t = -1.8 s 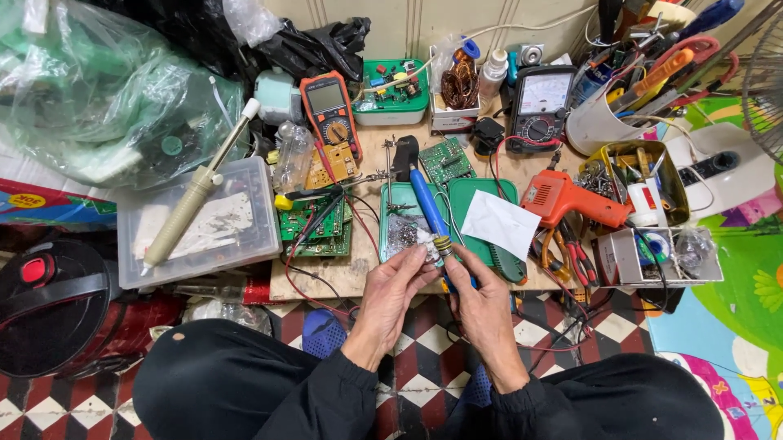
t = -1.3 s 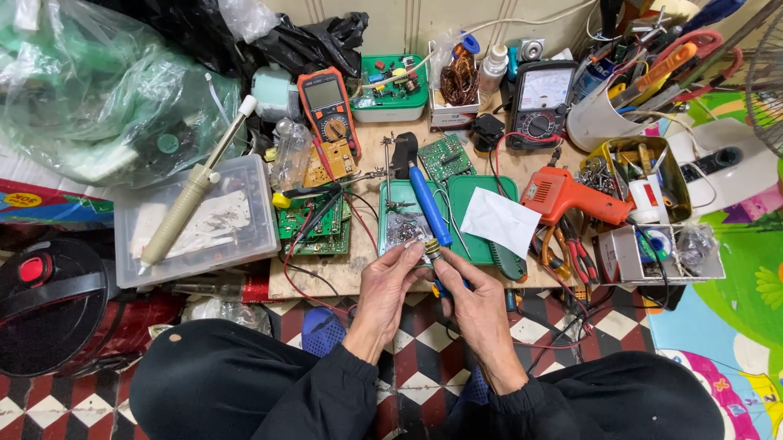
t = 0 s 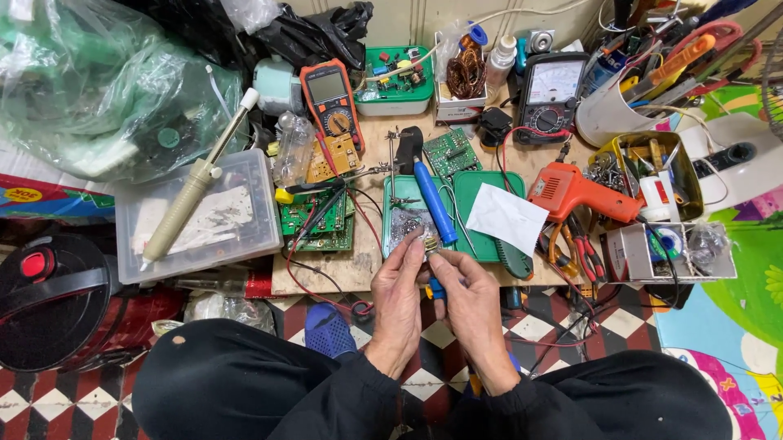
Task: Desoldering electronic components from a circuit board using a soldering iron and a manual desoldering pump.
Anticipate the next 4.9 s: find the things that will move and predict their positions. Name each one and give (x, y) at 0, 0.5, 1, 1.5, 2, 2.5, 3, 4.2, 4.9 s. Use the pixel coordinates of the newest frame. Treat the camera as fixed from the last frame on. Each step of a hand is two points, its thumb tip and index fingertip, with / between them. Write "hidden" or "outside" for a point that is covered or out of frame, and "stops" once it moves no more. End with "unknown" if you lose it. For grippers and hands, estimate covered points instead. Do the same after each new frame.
small crumpled dirty tissue wad: (421, 240) (419, 242) (416, 228) (414, 234) (423, 235) (411, 227) (409, 231) stops
left hand: (420, 251)/(424, 231) (405, 243)/(412, 229) (412, 247)/(416, 228) (402, 242)/(421, 240) (419, 251)/(416, 229) (412, 244)/(426, 228) (406, 243)/(420, 229) stops
right hand: (436, 262)/(430, 259) (447, 259)/(445, 245) (423, 268)/(434, 240) (435, 259)/(438, 240) (432, 265)/(439, 238) (426, 270)/(432, 243) (434, 266)/(430, 249) (420, 272)/(431, 240) (415, 272)/(426, 236)

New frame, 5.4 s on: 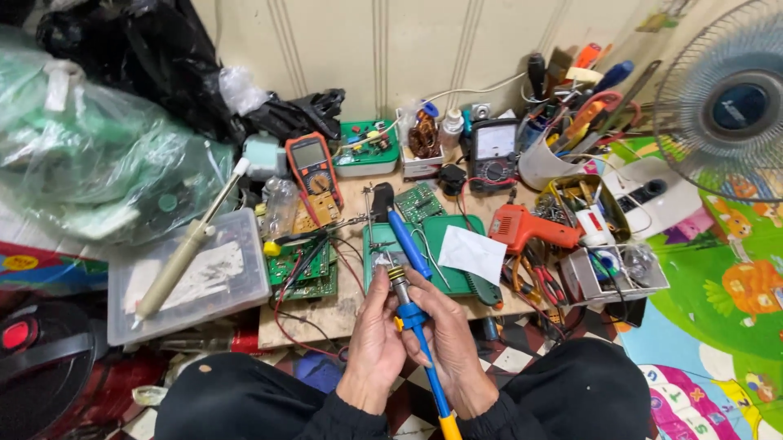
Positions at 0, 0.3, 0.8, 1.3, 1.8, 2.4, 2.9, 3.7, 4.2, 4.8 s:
blue and yellow desoldering pump plunger: (411, 318) (436, 312) (540, 224) (539, 227) (543, 217) (557, 226) (527, 250) (418, 242) (424, 242) (424, 242)
white tissue sheet: (472, 254) (472, 254) (472, 254) (472, 254) (476, 250) (473, 245) (449, 233) (375, 277) (384, 276) (392, 271)
small crumpled dirty tissue wad: (385, 260) (372, 217) (353, 159) (359, 174) (371, 184) stops
left hand: (378, 276)/(395, 280) (412, 262)/(426, 270) (362, 151)/(354, 156) (364, 173)/(354, 167) (475, 266)/(472, 253) (481, 258)/(477, 254) (422, 215)/(439, 205) (344, 276)/(366, 254) (372, 284)/(380, 278) (372, 282)/(381, 279)
right hand: (416, 292)/(403, 272) (445, 284)/(421, 273) (551, 200)/(535, 193) (551, 204)/(530, 208) (571, 189)/(541, 195) (600, 195)/(563, 198) (525, 210)/(531, 202) (420, 246)/(425, 235) (407, 275)/(415, 288) (429, 272)/(425, 267)

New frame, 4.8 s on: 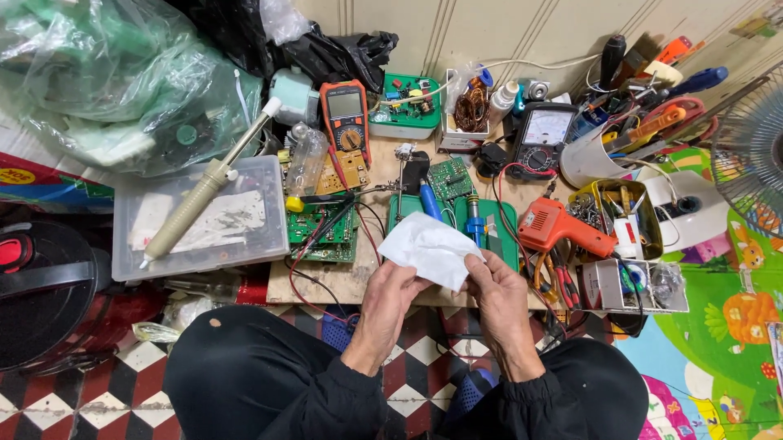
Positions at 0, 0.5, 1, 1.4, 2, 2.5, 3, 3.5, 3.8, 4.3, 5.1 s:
blue and yellow desoldering pump plunger: (476, 227) (478, 228) (475, 223) (434, 267) (427, 271) (431, 287) (443, 301) (445, 292) (446, 293) (443, 280) (525, 263)
white tissue sheet: (431, 249) (388, 254) (396, 249) (398, 230) (413, 236) (414, 248) (409, 265) (409, 259) (415, 257) (415, 252) (510, 211)
left hand: (417, 259)/(424, 257) (383, 243)/(382, 247) (398, 253)/(392, 249) (379, 254)/(395, 244) (402, 252)/(408, 248) (394, 261)/(421, 241) (409, 282)/(422, 250) (403, 251)/(425, 237) (403, 251)/(430, 232) (412, 257)/(414, 246) (493, 224)/(497, 205)
right hand: (473, 259)/(467, 251) (474, 256)/(492, 248) (477, 242)/(485, 229) (441, 294)/(442, 269) (419, 301)/(440, 264) (445, 286)/(423, 296) (454, 308)/(438, 290) (439, 313)/(448, 273) (467, 273)/(450, 301) (442, 296)/(446, 276) (524, 275)/(516, 276)

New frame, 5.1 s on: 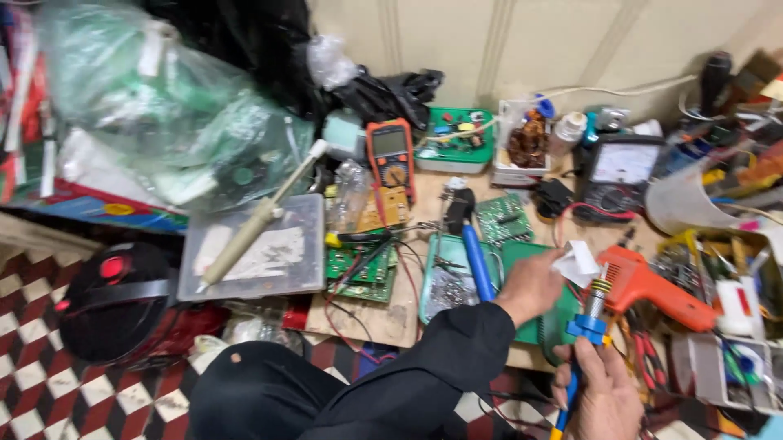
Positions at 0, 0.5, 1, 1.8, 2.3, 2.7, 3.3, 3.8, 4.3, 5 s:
blue and yellow desoldering pump plunger: (587, 331) (577, 329) (569, 363) (513, 378) (499, 365) (503, 364) (506, 365) (509, 360) (474, 359) (462, 354)
blue desoldering pump barrel: (478, 262) (478, 262) (502, 285) (447, 285) (428, 291) (431, 296) (431, 302) (435, 297) (400, 303) (396, 324)
white tissue sheet: (576, 263) (543, 255) stops
left hand: (555, 276)/(561, 254) (479, 260)/(461, 259) (494, 259)/(479, 263) (437, 249)/(444, 266) (439, 269)/(429, 277) (450, 276)/(446, 271) (451, 281)/(443, 277) (439, 280)/(454, 266) (379, 232)/(396, 247) (380, 250)/(395, 274)
right hand: (587, 344)/(578, 342) (568, 354)/(596, 324) (562, 386)/(585, 353) (475, 388)/(521, 353) (468, 378)/(518, 335) (471, 379)/(497, 348) (475, 379)/(520, 335) (475, 374)/(519, 340) (459, 376)/(495, 321) (436, 377)/(478, 323)

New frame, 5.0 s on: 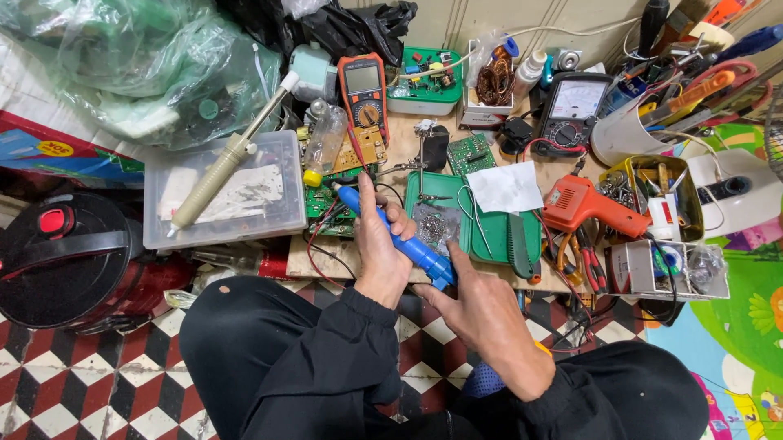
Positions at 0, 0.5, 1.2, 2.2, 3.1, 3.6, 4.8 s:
blue and yellow desoldering pump plunger: (444, 274) (452, 273) (442, 267) (446, 276) (462, 235) (517, 252) (477, 245)
blue desoldering pump barrel: (390, 232) (397, 228) (384, 227) (397, 234) (403, 223) (456, 253) (456, 288)
left hand: (360, 178)/(376, 203) (380, 182)/(398, 215) (349, 168)/(374, 188) (359, 188)/(376, 197) (368, 202)/(374, 204) (418, 239)/(453, 245) (461, 305)/(457, 317)
right hand: (421, 296)/(457, 246) (434, 293)/(459, 240) (431, 281)/(434, 262) (508, 250)/(456, 252) (507, 264)/(483, 258) (483, 268)/(504, 221) (464, 251)/(462, 242)

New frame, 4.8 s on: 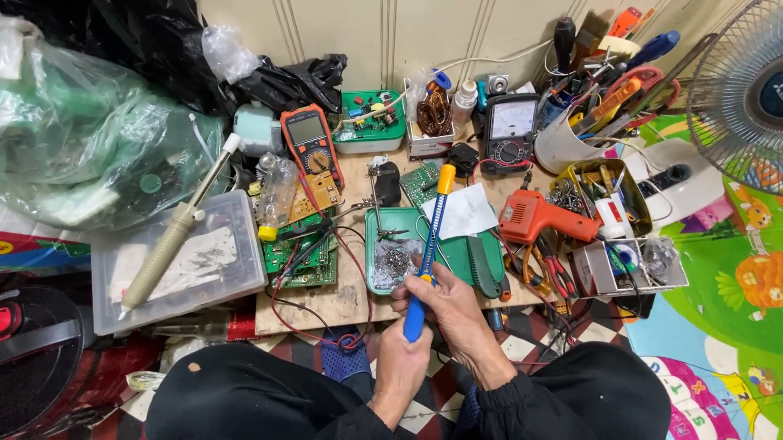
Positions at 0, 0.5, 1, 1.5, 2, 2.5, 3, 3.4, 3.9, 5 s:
blue and yellow desoldering pump plunger: (427, 269) (427, 271) (426, 270) (426, 270) (444, 287) (417, 268) (379, 324) (407, 324) (408, 298) (433, 269)
blue desoldering pump barrel: (415, 315) (414, 316) (413, 317) (413, 317) (411, 319) (333, 260) (329, 292) (368, 297) (349, 284) (387, 300)
left hand: (424, 331)/(423, 344) (423, 329)/(422, 339) (423, 331)/(422, 337) (422, 332)/(422, 339) (408, 332)/(404, 313) (287, 287)/(235, 252) (264, 254)/(285, 249) (309, 252)/(328, 256) (279, 261)/(300, 261) (364, 295)/(385, 288)
right hand: (411, 279)/(412, 269) (412, 280)/(409, 272) (410, 280)/(408, 270) (411, 282)/(408, 269) (490, 230)/(468, 221) (525, 266)/(507, 261) (417, 312)/(399, 322) (426, 286)/(393, 301) (521, 268)/(473, 255) (420, 282)/(423, 252)

